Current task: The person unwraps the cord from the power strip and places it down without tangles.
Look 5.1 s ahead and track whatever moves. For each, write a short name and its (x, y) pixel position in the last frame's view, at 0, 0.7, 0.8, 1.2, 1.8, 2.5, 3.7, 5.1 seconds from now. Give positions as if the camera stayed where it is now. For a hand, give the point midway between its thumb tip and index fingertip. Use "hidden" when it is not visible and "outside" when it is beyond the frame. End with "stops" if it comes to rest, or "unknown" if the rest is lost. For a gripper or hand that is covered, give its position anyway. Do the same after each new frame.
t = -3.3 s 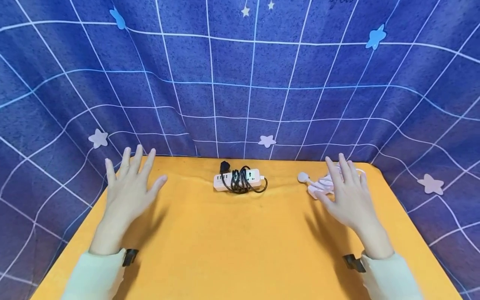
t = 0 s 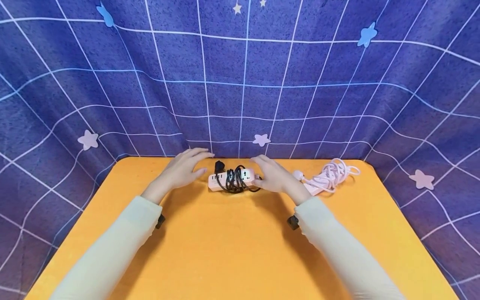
white power strip with black cord: (233, 180) (232, 180) (233, 180) (232, 179) (234, 183) (243, 178) (246, 186) (249, 180)
left hand: (205, 163) (207, 165) (207, 165) (206, 166) (206, 168) (213, 167) (216, 175) (212, 176)
right hand: (245, 170) (241, 175) (241, 175) (240, 175) (244, 177) (255, 174) (259, 181) (261, 179)

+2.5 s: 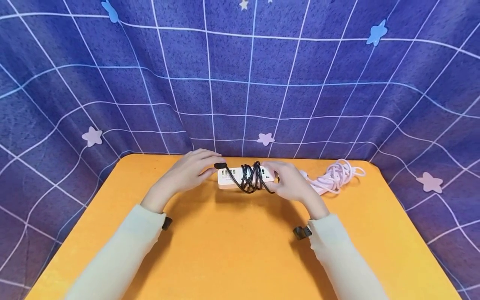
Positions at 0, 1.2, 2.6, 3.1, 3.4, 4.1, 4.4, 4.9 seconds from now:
white power strip with black cord: (246, 178) (250, 185) (252, 180) (254, 178) (254, 177) (256, 174) stops
left hand: (216, 165) (219, 174) (215, 174) (216, 174) (215, 175) (217, 181) (216, 186) (214, 186)
right hand: (259, 174) (263, 181) (265, 179) (266, 177) (267, 176) stops

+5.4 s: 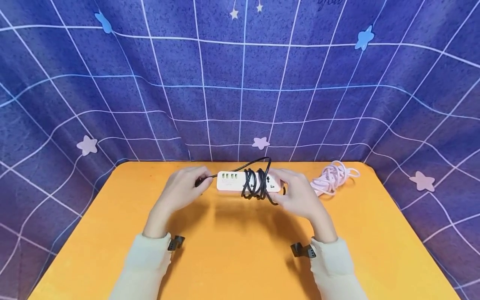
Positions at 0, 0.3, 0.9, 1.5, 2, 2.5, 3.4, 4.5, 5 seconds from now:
white power strip with black cord: (248, 182) (248, 184) (247, 185) (251, 180) (257, 176) stops
left hand: (206, 180) (207, 169) (206, 161) (205, 160) (202, 171) (177, 167) (142, 197) (134, 222) (162, 190)
right hand: (263, 182) (262, 183) (261, 183) (263, 181) (269, 178) stops

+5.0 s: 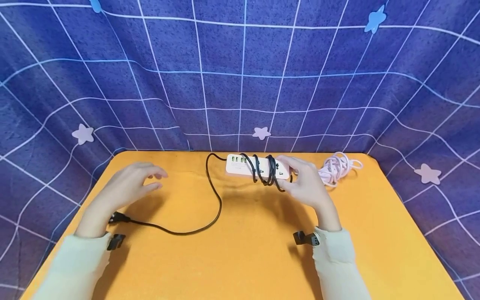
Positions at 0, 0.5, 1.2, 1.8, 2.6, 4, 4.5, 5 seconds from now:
left hand: (159, 181) (193, 159) (220, 161) (217, 154) (210, 141) (203, 179) (200, 195) (200, 190)

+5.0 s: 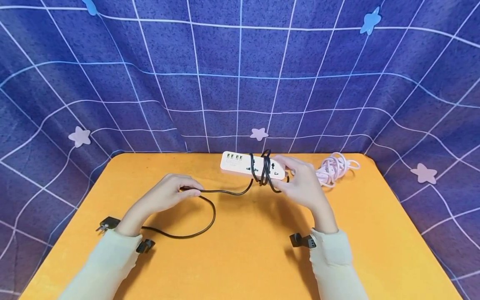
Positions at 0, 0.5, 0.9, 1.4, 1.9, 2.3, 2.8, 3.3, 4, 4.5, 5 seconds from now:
white power strip with black cord: (253, 167) (250, 170) (248, 171) (246, 175) (245, 175) (247, 172) (250, 168) stops
left hand: (197, 192) (199, 180) (197, 166) (191, 146) (191, 135) (190, 133) (182, 146) (160, 160) (133, 188) (131, 213) (143, 225)

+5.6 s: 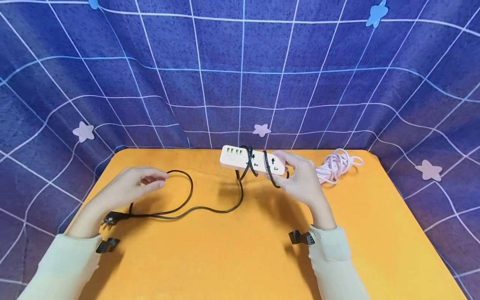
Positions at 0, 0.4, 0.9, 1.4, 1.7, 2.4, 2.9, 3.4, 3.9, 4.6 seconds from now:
left hand: (162, 180) (181, 158) (208, 164) (226, 200) (233, 211) (226, 186) (217, 167) (208, 146) (204, 137) (202, 156)

